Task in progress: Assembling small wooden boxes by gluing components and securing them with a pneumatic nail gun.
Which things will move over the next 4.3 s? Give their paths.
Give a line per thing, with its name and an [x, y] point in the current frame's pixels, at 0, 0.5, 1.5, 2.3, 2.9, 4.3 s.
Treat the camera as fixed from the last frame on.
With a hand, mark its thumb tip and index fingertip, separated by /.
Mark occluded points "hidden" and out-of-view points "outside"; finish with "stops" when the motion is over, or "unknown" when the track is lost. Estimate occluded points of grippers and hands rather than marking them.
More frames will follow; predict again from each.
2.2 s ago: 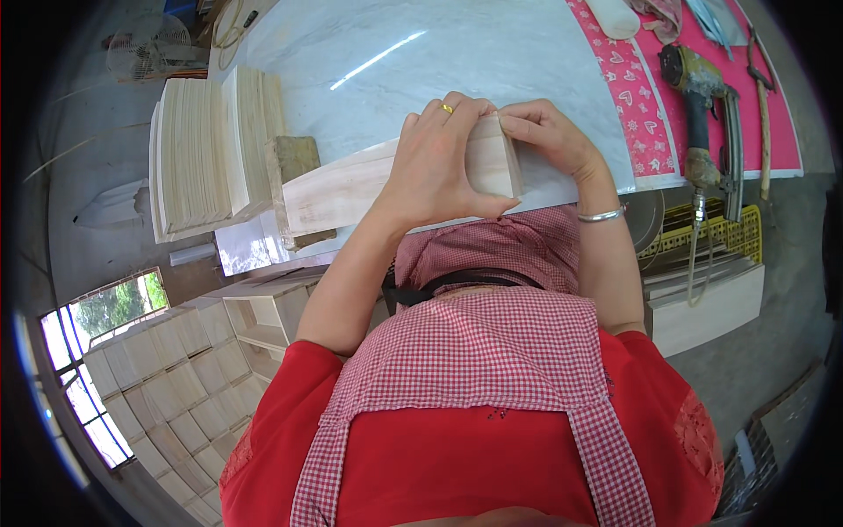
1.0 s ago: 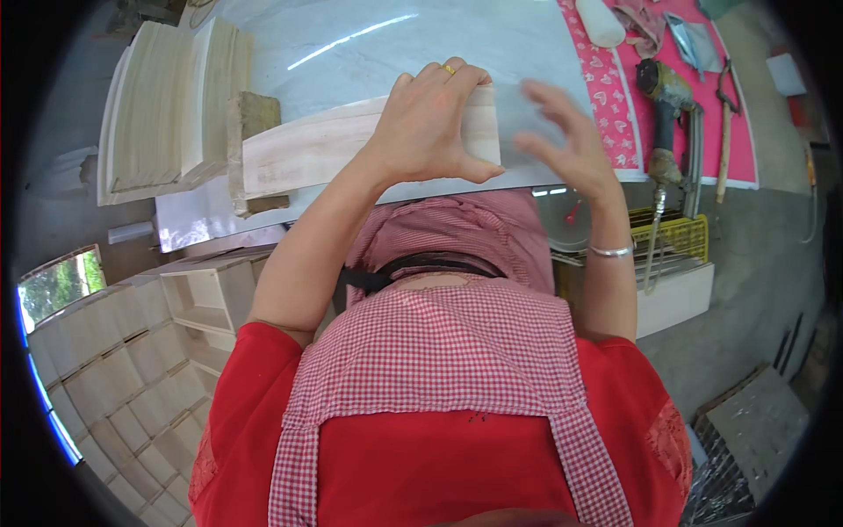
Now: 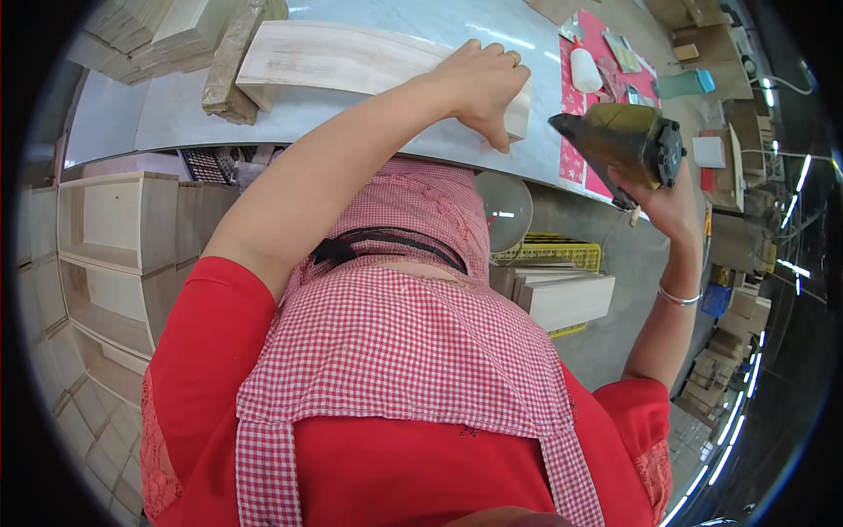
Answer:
wooden box frame: [382, 63] [382, 62] [378, 71] [373, 72] [400, 78] [427, 100]
pneumatic nail gun: [626, 148] [609, 141] [611, 92] [610, 89] [628, 135] [615, 137]
white glue bottle with red nozzle: [584, 69] [584, 69] [584, 69] [584, 69] [584, 69] [561, 33]
left hand: [495, 140]/[516, 79] [498, 142]/[514, 84] [486, 123]/[463, 46] [482, 118]/[464, 53] [413, 16]/[392, 20] [445, 128]/[441, 83]
right hand: [609, 174]/[625, 143] [600, 176]/[613, 141] [602, 128]/[609, 108] [601, 127]/[608, 104] [615, 165]/[634, 147] [582, 40]/[610, 31]

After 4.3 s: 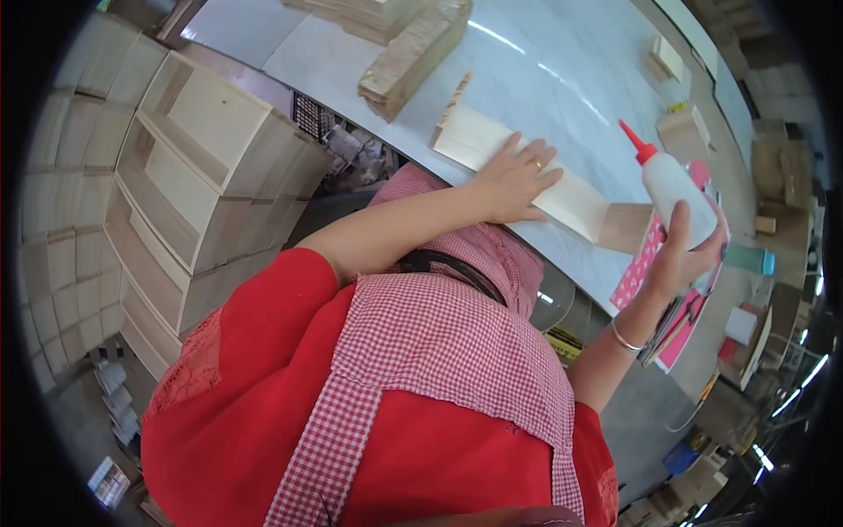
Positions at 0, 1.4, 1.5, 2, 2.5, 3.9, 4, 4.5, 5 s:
wooden box frame: [540, 182] [529, 191] [539, 199] [536, 193] [536, 185] [533, 189] [537, 187] stops
white glue bottle with red nozzle: [676, 195] [531, 127] [534, 118] [553, 99] [687, 247] [678, 309] [692, 309] [668, 218] [677, 214]
left hand: [542, 213]/[559, 173] [544, 223]/[561, 181] [542, 221]/[558, 180] [538, 222]/[556, 182] [520, 216]/[545, 178] [515, 207]/[541, 162] [512, 209]/[539, 165] [533, 187]/[571, 143] outside
right hand: [687, 205]/[711, 205] [539, 140]/[583, 107] [541, 132]/[584, 102] [557, 104]/[600, 87] [697, 261]/[706, 251] [678, 308]/[694, 301] [684, 310]/[695, 304] [665, 215]/[673, 226] [671, 247]/[677, 251]

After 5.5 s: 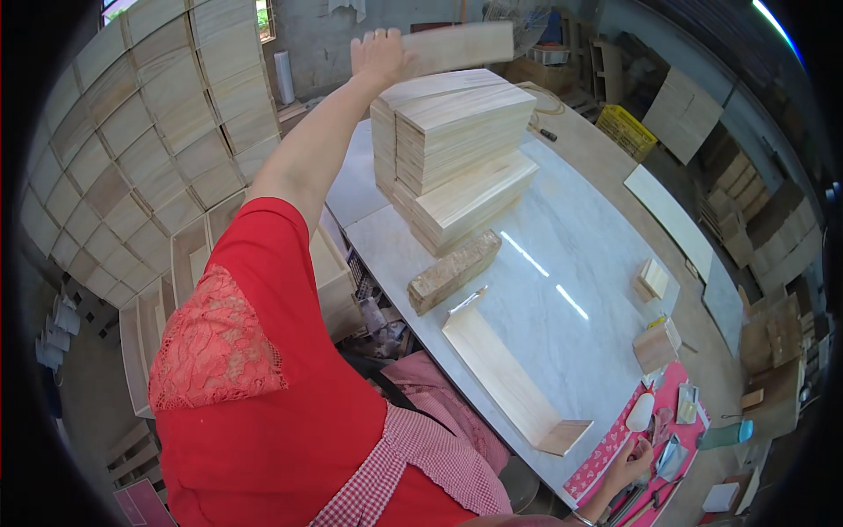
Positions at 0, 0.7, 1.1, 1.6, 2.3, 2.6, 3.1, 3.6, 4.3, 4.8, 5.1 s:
wooden box frame: [503, 379] [503, 379] [503, 379] [503, 379] [562, 424] stops
long pale wooden plank: [448, 49] [603, 315] [598, 322] [566, 328] [538, 365] [535, 368] [540, 370] stops
left hand: [413, 48]/[391, 37] [540, 269]/[550, 270] [584, 423]/[638, 378] [590, 433]/[633, 393] [531, 424]/[581, 390] stops
right hand: [633, 442]/[643, 442] [646, 402]/[643, 386] [627, 426]/[637, 410] [605, 437]/[621, 417] [517, 430]/[565, 399] [519, 430]/[566, 398] [518, 430]/[566, 398] [518, 429]/[566, 398] [521, 432]/[572, 416] [508, 442]/[554, 433] [508, 441]/[552, 431]

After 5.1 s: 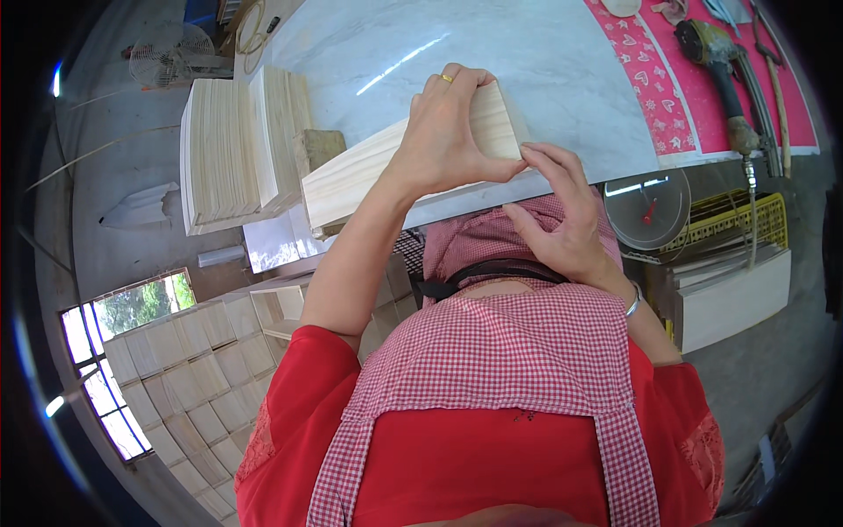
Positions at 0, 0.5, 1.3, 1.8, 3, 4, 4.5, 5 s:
wooden box frame: [518, 129] [521, 136] [428, 201] [372, 215] [372, 217] [377, 217] [387, 210] [489, 175]
long pale wooden plank: [395, 158] [394, 157] [401, 152] [403, 137] [404, 139] [414, 144] [409, 146] [514, 88]
pneumatic nail gun: [718, 66] [718, 66] [713, 48] [703, 46] [580, 102] [537, 19] [645, 23] [666, 1]
left hand: [515, 164]/[490, 82] [513, 165]/[490, 86] [529, 147]/[501, 72] [542, 140]/[511, 67] [548, 148]/[509, 78] [554, 157]/[497, 83] [469, 203]/[445, 173] [562, 179]/[547, 141]
right hand: [515, 209]/[526, 148] [501, 204]/[519, 118] [718, 84]/[737, 59] [723, 103]/[733, 95] [632, 148]/[611, 75] [587, 59]/[572, 13] [668, 59]/[651, 10] [714, 79]/[698, 12]

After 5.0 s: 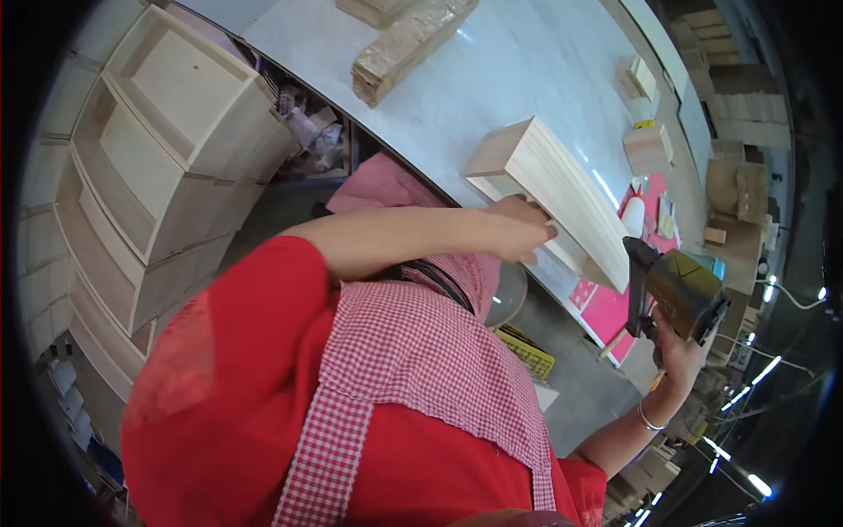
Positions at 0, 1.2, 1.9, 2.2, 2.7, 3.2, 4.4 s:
wooden box frame: [553, 237] [539, 218] [534, 216] [532, 217] [533, 219] [537, 218] [543, 225]
long pale wooden plank: [573, 198] [572, 205] [569, 205] [570, 204] [572, 202] [571, 199] [582, 229]
pneumatic nail gun: [678, 292] [597, 138] [609, 149] [605, 144] [601, 113] [610, 119] [598, 176]
left hand: [529, 260]/[542, 232] [544, 129]/[537, 136] [508, 194]/[544, 125] [512, 191]/[544, 128] [512, 193]/[543, 129] [510, 198]/[543, 128] [509, 171]/[528, 121]
right hand: [653, 318]/[672, 298] [619, 226]/[628, 190] [629, 233]/[635, 194] [627, 225]/[634, 183] [622, 182]/[633, 149] [624, 189]/[637, 161] [621, 250]/[625, 210]

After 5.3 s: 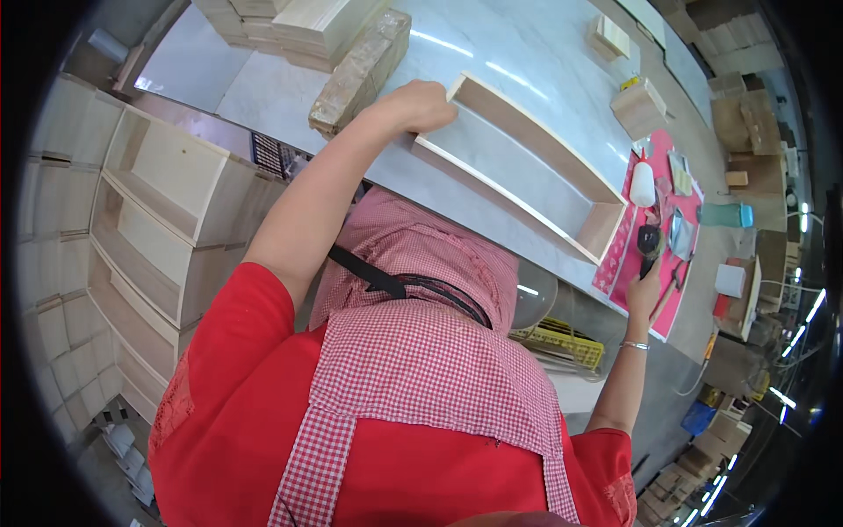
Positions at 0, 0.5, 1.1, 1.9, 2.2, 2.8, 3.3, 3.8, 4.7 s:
wooden box frame: [520, 165] [513, 166] [534, 167] [505, 169] [500, 175] [514, 176] [500, 204] [509, 196] [523, 168]
white glue bottle with red nozzle: [643, 183] [643, 183] [643, 183] [643, 183] [642, 182] [681, 187] [704, 241] [702, 260] [699, 324]
left hand: [441, 114]/[430, 111] [431, 76]/[432, 86] [397, 87]/[427, 90] [433, 75]/[421, 92] [423, 78]/[414, 95] [468, 208]/[491, 192] [452, 235]/[466, 228] [457, 225]/[471, 219] [541, 109]/[515, 115]
right hand: [639, 269]/[658, 254] [616, 251]/[613, 241] [639, 262]/[620, 238] [612, 191]/[600, 212] [640, 185]/[643, 187] [671, 186]/[683, 200] [708, 254]/[705, 245] [706, 277]/[703, 260] [700, 345]/[698, 328]

